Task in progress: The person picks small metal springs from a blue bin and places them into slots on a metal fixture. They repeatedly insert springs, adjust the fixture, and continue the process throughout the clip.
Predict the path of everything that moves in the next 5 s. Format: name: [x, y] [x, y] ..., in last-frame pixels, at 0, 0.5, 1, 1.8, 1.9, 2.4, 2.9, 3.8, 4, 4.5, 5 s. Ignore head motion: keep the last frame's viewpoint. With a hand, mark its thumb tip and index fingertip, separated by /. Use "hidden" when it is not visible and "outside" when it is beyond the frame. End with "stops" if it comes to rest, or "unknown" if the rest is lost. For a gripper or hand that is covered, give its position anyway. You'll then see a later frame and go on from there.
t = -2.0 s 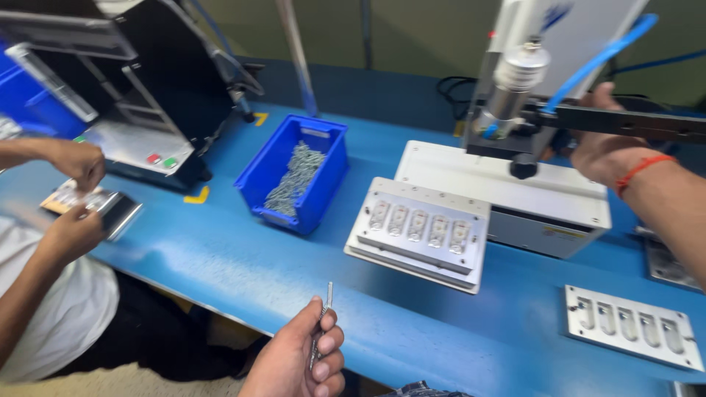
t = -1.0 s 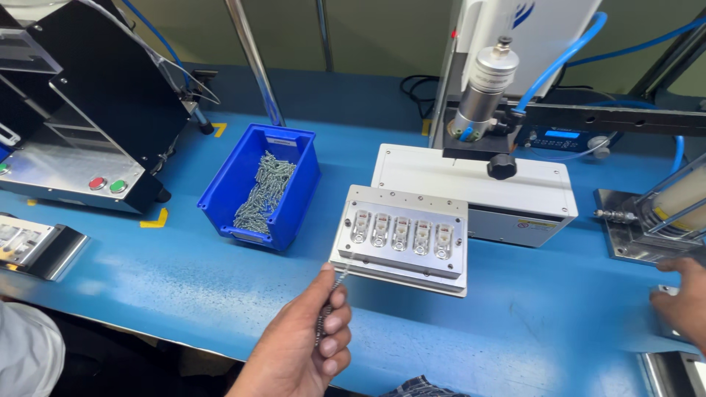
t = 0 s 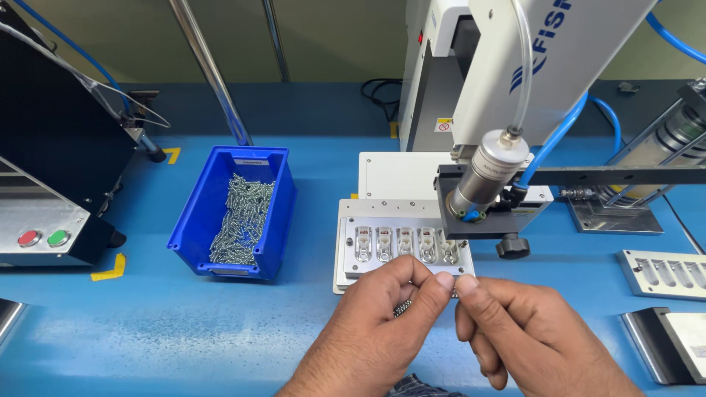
bunch of small metal springs: [417, 303] [397, 303] [380, 292] [366, 301] [366, 303] [375, 304] [427, 281] hidden hidden hidden [519, 246]
left hand: [447, 277]/[441, 305] [426, 289]/[420, 294] [420, 289]/[411, 291] [388, 284]/[385, 295] [389, 282]/[387, 295] [398, 292]/[393, 308] [418, 266]/[427, 291] [411, 268]/[420, 302] [412, 279]/[425, 310] [455, 275]/[471, 307] [496, 239]/[504, 291]
right hand: [474, 290]/[473, 325] [462, 290]/[452, 308] [449, 289]/[435, 307] [414, 315]/[403, 317] [414, 318]/[403, 320] [413, 319]/[405, 314] [456, 294]/[446, 274] [528, 229]/[529, 214] [517, 236]/[513, 218] [540, 244]/[535, 229] [546, 257]/[536, 239]

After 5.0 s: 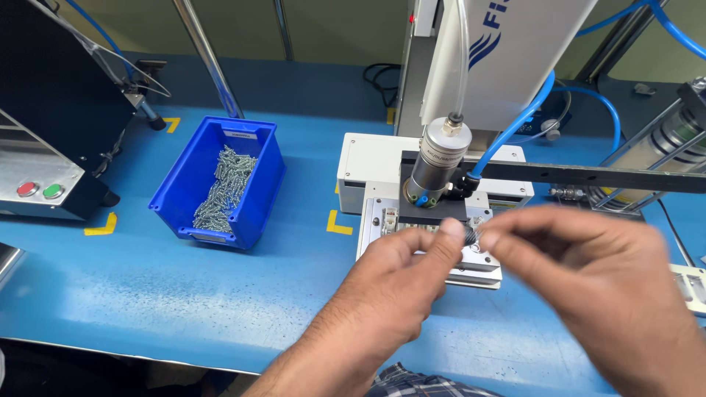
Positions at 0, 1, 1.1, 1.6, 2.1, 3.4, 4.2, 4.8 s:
bunch of small metal springs: [468, 235] [367, 290] [367, 295] [357, 294] [355, 296] [325, 301] [292, 280] [323, 288]
left hand: [444, 225]/[449, 278] [366, 260]/[382, 249] [366, 261]/[379, 249] [360, 264]/[374, 251] [359, 267]/[377, 251] [332, 274]/[349, 260] [310, 269]/[329, 250] [337, 288]/[358, 255]
right hand: [494, 248]/[490, 230] [515, 221]/[517, 212] [510, 223]/[514, 216] [478, 233]/[482, 223] [488, 242]/[487, 226] [446, 212]/[451, 201] [388, 226]/[397, 212] [358, 290]/[360, 277]

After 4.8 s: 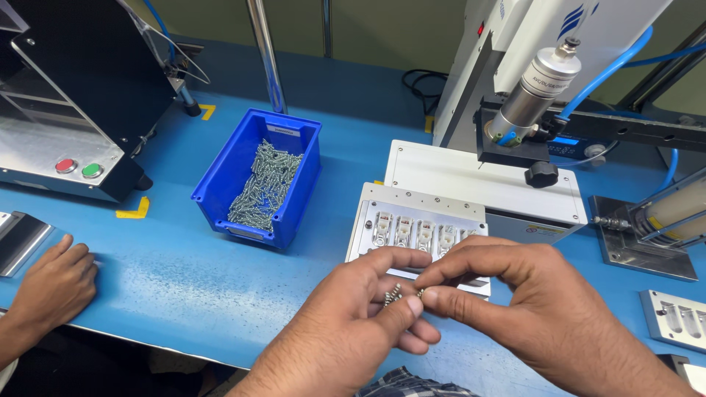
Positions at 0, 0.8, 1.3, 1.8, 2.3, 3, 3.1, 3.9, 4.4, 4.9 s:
bunch of small metal springs: [395, 296] [363, 288] [346, 277] [353, 270] [377, 270] [328, 236] [324, 242] [325, 251] [313, 255] [302, 259]
left hand: [416, 297]/[427, 264] [369, 297]/[380, 271] [356, 280]/[367, 270] [362, 269]/[377, 267] [385, 276]/[395, 262] [340, 238]/[346, 228] [332, 246]/[338, 235] [338, 256]/[345, 251] [362, 254]/[368, 247] [316, 266]/[316, 255]
right hand: [433, 300]/[429, 287] [466, 224]/[474, 213] [434, 236]/[439, 226] [429, 232]/[432, 211] [395, 290]/[386, 270] [438, 236]/[434, 224] [451, 213]/[453, 201] [402, 226]/[396, 193] [396, 259]/[396, 253] [390, 223]/[392, 215]

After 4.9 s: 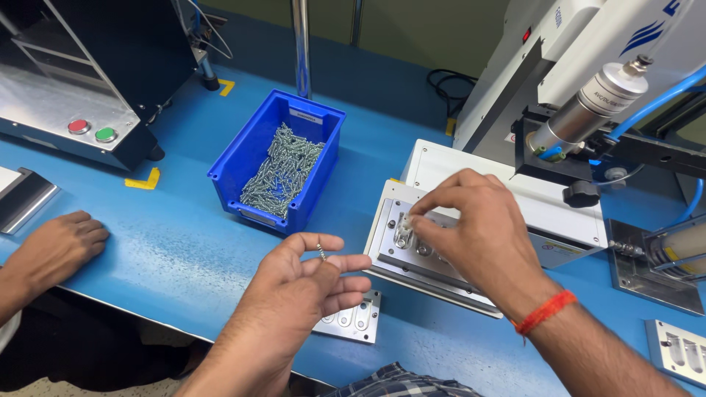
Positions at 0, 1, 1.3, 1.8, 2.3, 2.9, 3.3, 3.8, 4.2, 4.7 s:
bunch of small metal springs: [322, 253] [230, 313] [183, 327] [178, 310] [295, 314] [383, 323] [342, 289] [309, 228] [287, 188] [264, 146]
five-slot metal fixture plate with white parts: [441, 247] [293, 162] [244, 165] [129, 233] stops
empty five-slot metal fixture plate: [342, 315] [342, 315] [342, 315] [318, 305] [373, 318] [604, 320] [619, 326] stops
left hand: [337, 262]/[336, 250] [247, 302]/[260, 292] [206, 318]/[222, 302] [194, 293]/[210, 281] [321, 308]/[329, 295] [403, 316]/[406, 305] [342, 259]/[351, 257] [291, 184]/[284, 186] [289, 200]/[282, 196] [264, 139]/[261, 145]
right hand: [417, 225]/[419, 217] [316, 194]/[337, 132] [266, 183]/[292, 153] [292, 338]/[280, 300] [386, 361]/[365, 322] [625, 351]/[595, 321] outside/[522, 336] outside/[523, 334] outside/[523, 334] outside/[517, 337]

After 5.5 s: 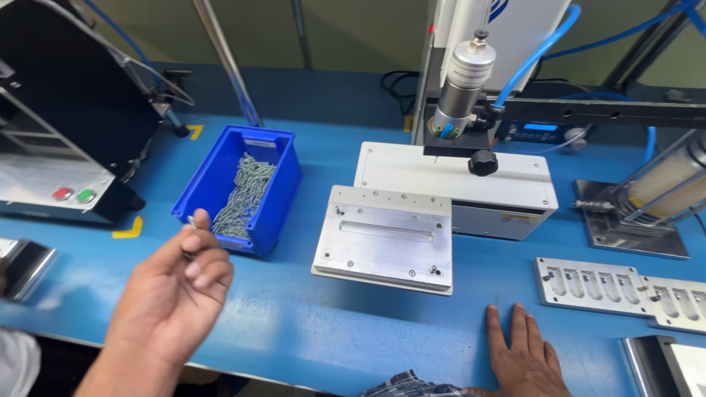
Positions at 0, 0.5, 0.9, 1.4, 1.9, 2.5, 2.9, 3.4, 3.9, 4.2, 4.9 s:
bunch of small metal springs: [192, 237] [252, 316] [290, 310] [317, 315] [313, 271] [278, 250] hidden hidden hidden hidden hidden
left hand: [190, 223]/[202, 219] [245, 300]/[256, 298] [282, 305]/[305, 286] [310, 292]/[326, 291] [301, 240]/[320, 231] [258, 225]/[272, 221] [227, 182]/[222, 192] [257, 220]/[241, 218] [256, 214]/[246, 215] [243, 194]/[239, 207] [249, 210]/[243, 216]
right hand: [462, 392]/[492, 310] [460, 385]/[488, 310] [463, 385]/[490, 310] [461, 392]/[495, 313] [460, 388]/[493, 315] [458, 388]/[492, 314] [459, 387]/[494, 313] [460, 391]/[495, 312] [457, 392]/[493, 312] [460, 390]/[494, 311] [513, 395]/[507, 328]

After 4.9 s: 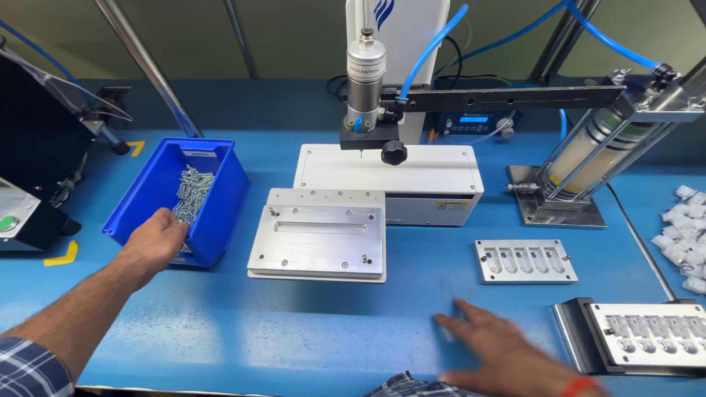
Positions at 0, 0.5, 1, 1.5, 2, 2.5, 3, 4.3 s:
bunch of small metal springs: hidden hidden [127, 238] [181, 351] [204, 349] hidden hidden [255, 327]
five-slot metal fixture plate with white parts: [653, 334] [656, 338] [471, 259] [309, 225] [318, 232] stops
left hand: [181, 225]/[178, 231] [186, 229]/[180, 227] [127, 206]/[130, 218] [178, 330]/[189, 316] [203, 319]/[213, 317] [233, 345]/[227, 371] [283, 288]/[290, 246] [258, 296]/[275, 300]
right hand: [447, 379]/[444, 315] [677, 378]/[634, 307] [501, 310]/[486, 232] [307, 273]/[315, 201] [408, 231]/[422, 189] [452, 67]/[427, 76] [477, 263]/[495, 229] [440, 343]/[466, 302]

